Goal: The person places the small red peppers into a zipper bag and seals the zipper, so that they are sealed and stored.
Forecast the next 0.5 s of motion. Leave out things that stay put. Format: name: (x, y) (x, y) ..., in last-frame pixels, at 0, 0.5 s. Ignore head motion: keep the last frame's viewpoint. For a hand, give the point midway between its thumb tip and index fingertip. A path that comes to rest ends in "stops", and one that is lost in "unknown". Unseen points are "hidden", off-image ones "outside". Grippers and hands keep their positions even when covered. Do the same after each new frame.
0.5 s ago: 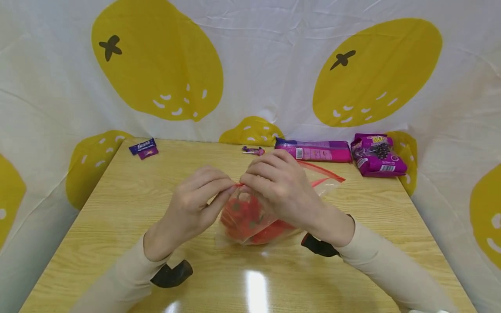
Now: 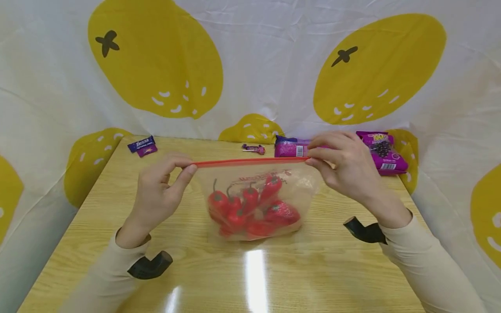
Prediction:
right hand: (307, 160) (331, 164)

